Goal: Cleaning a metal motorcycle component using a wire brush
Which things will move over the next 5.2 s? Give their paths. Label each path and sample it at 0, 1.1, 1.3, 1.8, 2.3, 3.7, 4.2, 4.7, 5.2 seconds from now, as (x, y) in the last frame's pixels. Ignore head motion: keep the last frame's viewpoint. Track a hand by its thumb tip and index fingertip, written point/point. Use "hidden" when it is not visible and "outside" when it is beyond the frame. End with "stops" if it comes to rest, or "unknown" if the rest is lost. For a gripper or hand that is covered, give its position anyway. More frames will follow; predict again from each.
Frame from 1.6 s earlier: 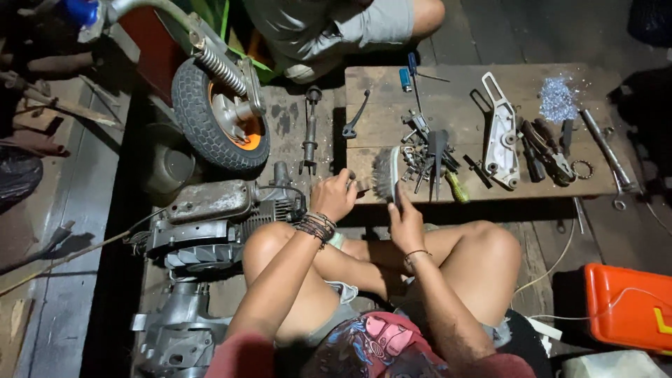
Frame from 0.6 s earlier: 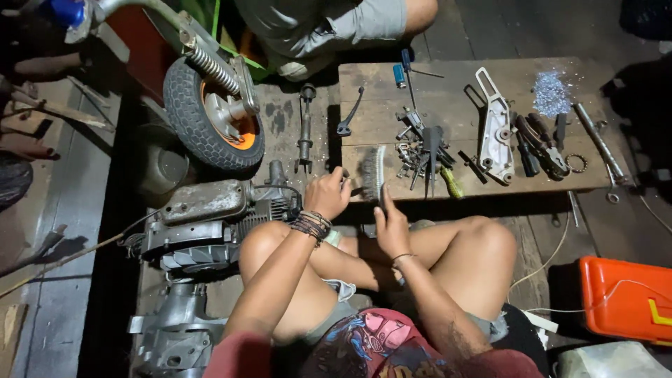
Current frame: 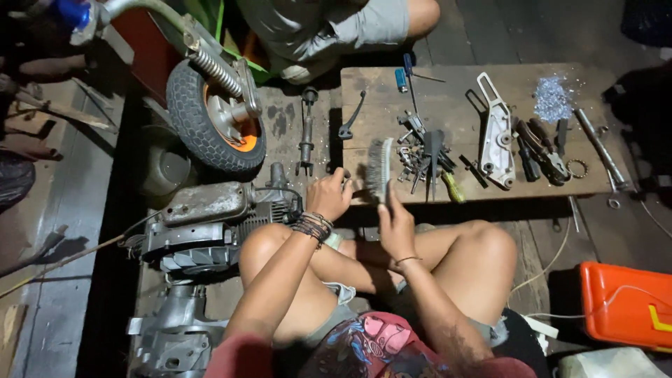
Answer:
wire brush: (382, 171) (383, 175) (373, 176) (376, 175) (376, 173) (372, 173) (378, 166) (366, 167) (390, 164)
right hand: (379, 204)/(387, 186) (384, 208)/(392, 183) (375, 210)/(383, 184) (378, 206)/(385, 185) (381, 204)/(387, 184) (379, 205)/(383, 183) (379, 205)/(385, 181) (373, 201)/(378, 177) (391, 198)/(398, 174)

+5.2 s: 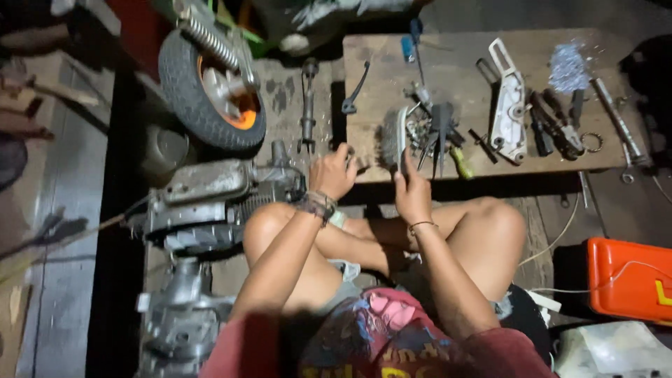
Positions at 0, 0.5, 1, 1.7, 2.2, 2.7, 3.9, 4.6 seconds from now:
wire brush: (398, 140) (383, 139) (367, 145) (418, 123) (411, 124) (375, 155) (355, 141) (376, 149)
left hand: (353, 161)/(349, 154) (339, 156)/(344, 143) (351, 161)/(352, 143) (340, 153)/(339, 137) (341, 155)/(343, 138) (341, 154)/(340, 139) (346, 156)/(346, 134) (335, 151)/(335, 135)
right hand: (399, 176)/(406, 151) (386, 181)/(392, 153) (374, 183)/(378, 162) (419, 151)/(415, 149) (411, 152)/(407, 149) (382, 186)/(385, 152) (374, 178)/(366, 142) (381, 174)/(383, 153)

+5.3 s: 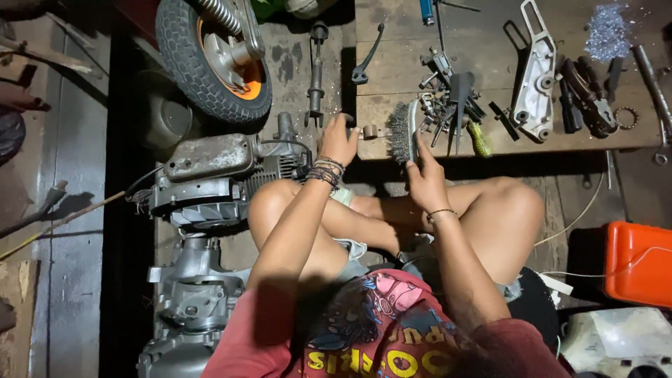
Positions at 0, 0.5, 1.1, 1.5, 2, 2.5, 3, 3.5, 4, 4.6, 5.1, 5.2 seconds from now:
wire brush: (405, 132) (403, 130) (390, 126) (395, 138) (399, 133) (400, 131) (399, 144) (401, 121) (398, 121) (398, 137) (398, 136) (402, 127)
small dark metal component: (362, 131) (368, 133) (368, 135) (373, 139) stops
left hand: (358, 129)/(350, 119) (370, 140)/(363, 128) (372, 152)/(371, 136) (374, 145)/(367, 133) (378, 136)/(371, 132) (380, 134)/(371, 136) (379, 134)/(369, 135) (379, 140)/(373, 139) stops
right hand: (409, 163)/(416, 130) (407, 160)/(413, 128) (395, 150)/(400, 123) (403, 161)/(404, 134) (405, 165)/(408, 134) (404, 162)/(407, 130) (402, 176)/(406, 150) (399, 150)/(408, 118) (403, 154)/(404, 121) (408, 169)/(407, 138) (410, 168)/(406, 138) (413, 156)/(408, 125)

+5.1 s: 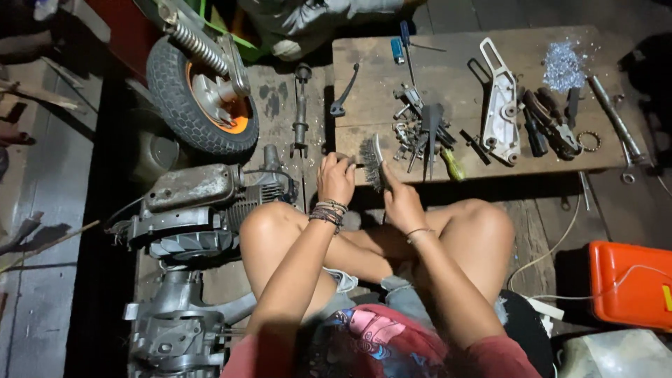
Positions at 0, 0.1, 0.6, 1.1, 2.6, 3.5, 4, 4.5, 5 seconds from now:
wire brush: (374, 163) (378, 154) (375, 152) (390, 147) (373, 158) (370, 152) stops
right hand: (388, 192)/(382, 164) (389, 181)/(383, 152) (385, 182)/(380, 153) (399, 175)/(398, 144) (386, 194)/(380, 168) (381, 191)/(376, 157) stops

